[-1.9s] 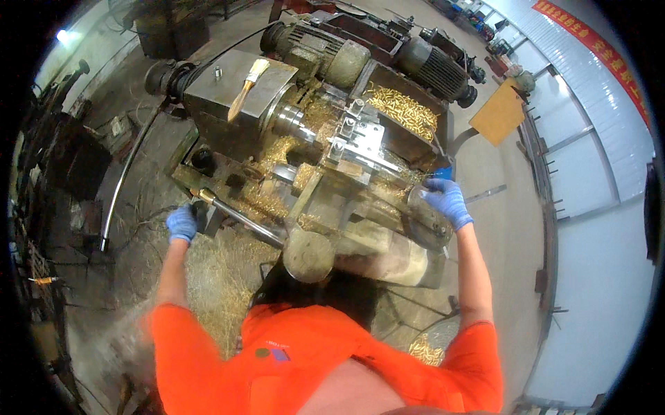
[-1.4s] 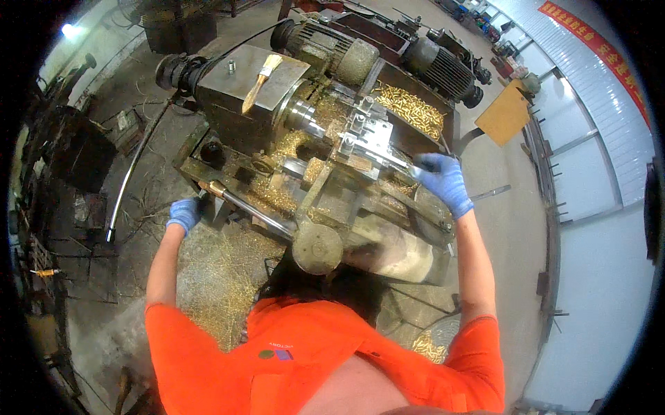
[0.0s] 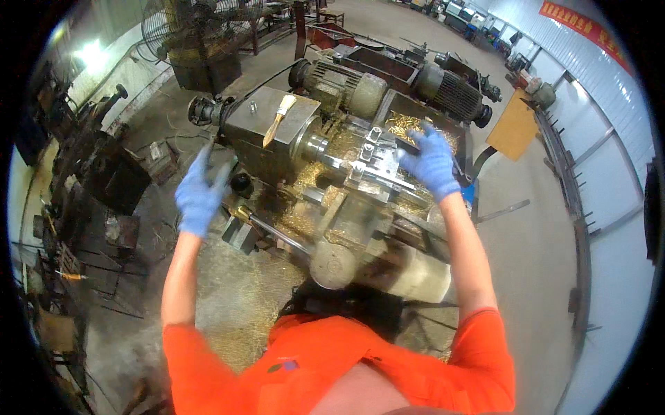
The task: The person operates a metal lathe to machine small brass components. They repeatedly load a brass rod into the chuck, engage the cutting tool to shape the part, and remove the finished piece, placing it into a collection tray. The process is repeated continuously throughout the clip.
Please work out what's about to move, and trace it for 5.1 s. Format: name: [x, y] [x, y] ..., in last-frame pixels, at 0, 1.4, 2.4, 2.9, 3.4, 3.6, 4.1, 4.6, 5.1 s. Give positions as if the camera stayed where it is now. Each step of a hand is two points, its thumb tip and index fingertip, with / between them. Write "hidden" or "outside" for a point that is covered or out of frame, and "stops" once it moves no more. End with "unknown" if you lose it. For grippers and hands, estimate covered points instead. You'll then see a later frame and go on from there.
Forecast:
wooden-handled paintbrush: [279, 119] hidden [218, 198] [224, 196] [228, 194] [226, 194] [236, 168] [255, 124] [262, 121]
left hand: [231, 169]/[209, 151] [354, 129]/[349, 124] [206, 216]/[202, 209] [239, 192]/[235, 192] [215, 194]/[213, 202] [218, 196]/[215, 199] [226, 211]/[222, 199] [244, 145]/[242, 131] [254, 141]/[247, 125]
right hand: [401, 154]/[410, 135] [413, 271]/[422, 260] [403, 278]/[408, 269] [411, 286]/[418, 281] [405, 286]/[411, 279] [407, 287]/[414, 280] [408, 292]/[415, 287] [410, 291]/[418, 286] [413, 296]/[422, 291]

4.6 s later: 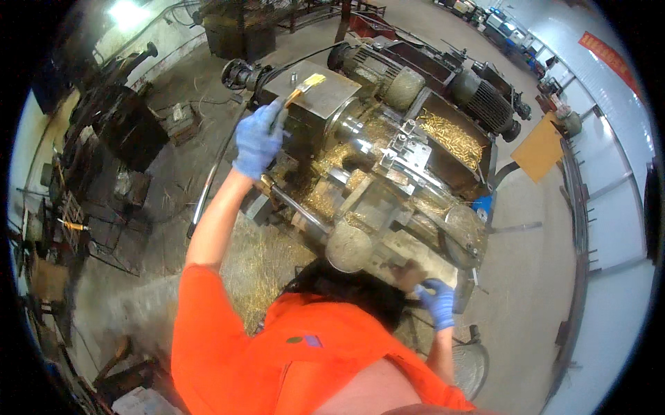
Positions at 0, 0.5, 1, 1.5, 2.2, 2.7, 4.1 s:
long curved chrome lever: [214, 169] [214, 169] [214, 169] [214, 169] [214, 169] [214, 169] [198, 156]
small brass rod piece: hidden hidden [455, 313] [444, 371] hidden hidden hidden
left hand: [281, 113]/[281, 99] [290, 113]/[284, 95] [294, 177]/[295, 171] [296, 175]/[292, 169] [380, 212]/[379, 204] [388, 233]/[382, 235] [173, 205]/[169, 200]
right hand: [417, 288]/[426, 285] [419, 294]/[428, 291] [455, 313]/[456, 314] [448, 371]/[451, 375] [425, 276]/[439, 263] [385, 255]/[390, 249] [350, 154]/[365, 148]

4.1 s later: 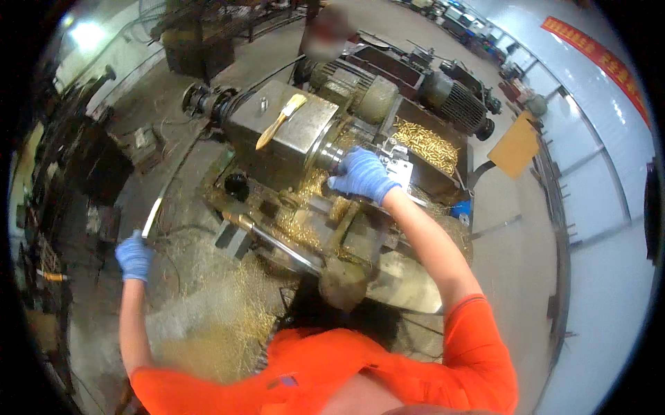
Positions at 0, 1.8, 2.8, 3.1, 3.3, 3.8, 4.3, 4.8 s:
brass-tipped steel feed lever: [281, 246] [275, 244] [262, 238] [260, 236] [256, 235] [251, 267] [244, 282] [243, 282]
dark-handled feed lever on a disc: [497, 225] [488, 270] [475, 310] [474, 311] [473, 308] [489, 269] [480, 294] [480, 300]
long curved chrome lever: [166, 189] [149, 187] stops
steel tool slide with cutting tools: [395, 168] [382, 168] [374, 163] [374, 161] [377, 161] [382, 176] [374, 178] [372, 178]
left hand: [145, 243]/[140, 238] [239, 193]/[235, 195] [231, 181]/[228, 184] [230, 182]/[225, 185] [232, 186]/[227, 189] [213, 237]/[211, 244] [206, 259]/[205, 267] [204, 260]/[203, 268]
right hand: [334, 184]/[349, 175] [483, 274]/[488, 270] [478, 339]/[484, 342] [477, 339]/[482, 341] [470, 320]/[480, 316] [496, 280]/[503, 273] [500, 311]/[503, 313] [496, 319]/[499, 322]

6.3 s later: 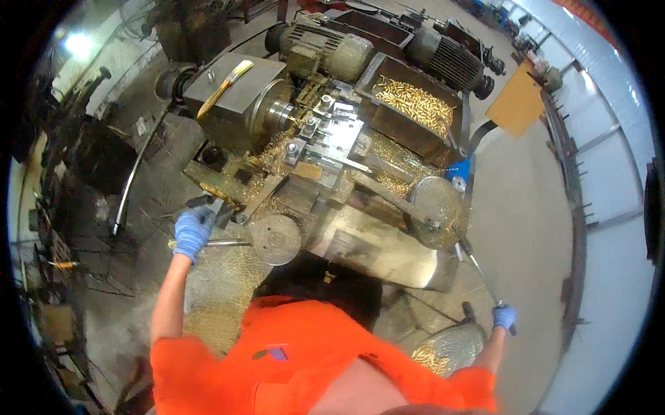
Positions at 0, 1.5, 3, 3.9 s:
dark-handled feed lever on a disc: [483, 277] [484, 284] [477, 289] [471, 279]
left hand: [211, 215]/[206, 214] [210, 212]/[206, 210] [209, 212]/[206, 209] [183, 217]/[181, 218]
right hand: [498, 306]/[500, 310] [489, 319]/[496, 320] [481, 327]/[487, 331] [471, 286]/[485, 279]

